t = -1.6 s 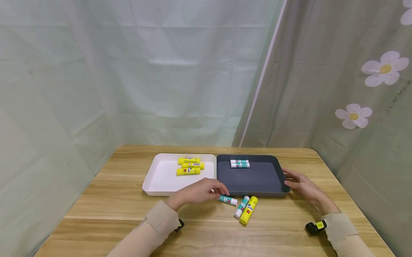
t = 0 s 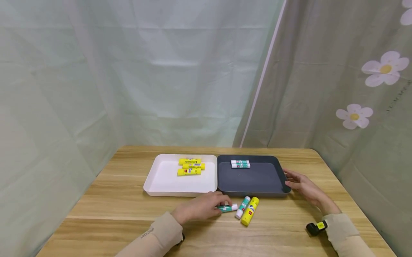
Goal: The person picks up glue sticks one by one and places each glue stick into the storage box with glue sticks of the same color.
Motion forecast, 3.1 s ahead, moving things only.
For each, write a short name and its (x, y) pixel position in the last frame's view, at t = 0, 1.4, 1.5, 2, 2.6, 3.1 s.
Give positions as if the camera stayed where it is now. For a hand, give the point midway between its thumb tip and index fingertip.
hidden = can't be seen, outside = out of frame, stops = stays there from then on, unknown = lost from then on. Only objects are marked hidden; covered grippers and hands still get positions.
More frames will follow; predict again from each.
white and teal glue stick: (227, 208) (234, 194) (235, 192) (237, 183) (241, 171) (245, 169)
left hand: (220, 210) (227, 196) (227, 194) (228, 184) (232, 172) (238, 170)

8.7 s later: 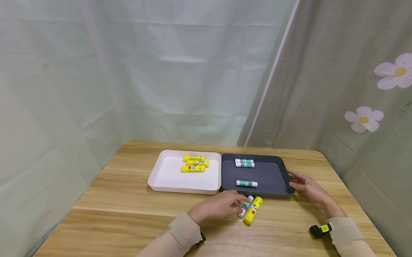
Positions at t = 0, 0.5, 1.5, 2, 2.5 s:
white and teal glue stick: (246, 206) (244, 204) (235, 207) (234, 203) (226, 194)
left hand: (240, 208) (236, 213) (225, 208) (225, 204) (217, 196)

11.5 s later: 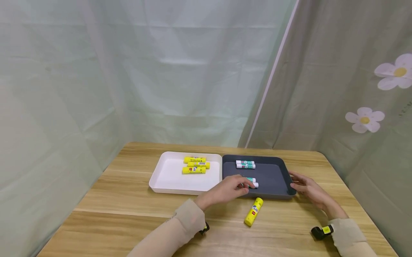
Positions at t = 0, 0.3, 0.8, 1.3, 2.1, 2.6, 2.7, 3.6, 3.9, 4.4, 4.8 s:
yellow glue stick: (254, 212) (254, 212) (254, 212) (255, 211) (257, 212) (258, 212) (258, 212) (241, 188) (227, 177) (210, 169) (204, 168)
left hand: (244, 190) (247, 197) (251, 210) (255, 213) (250, 215) (250, 216) (250, 215) (233, 189) (219, 179) (201, 171) (196, 168)

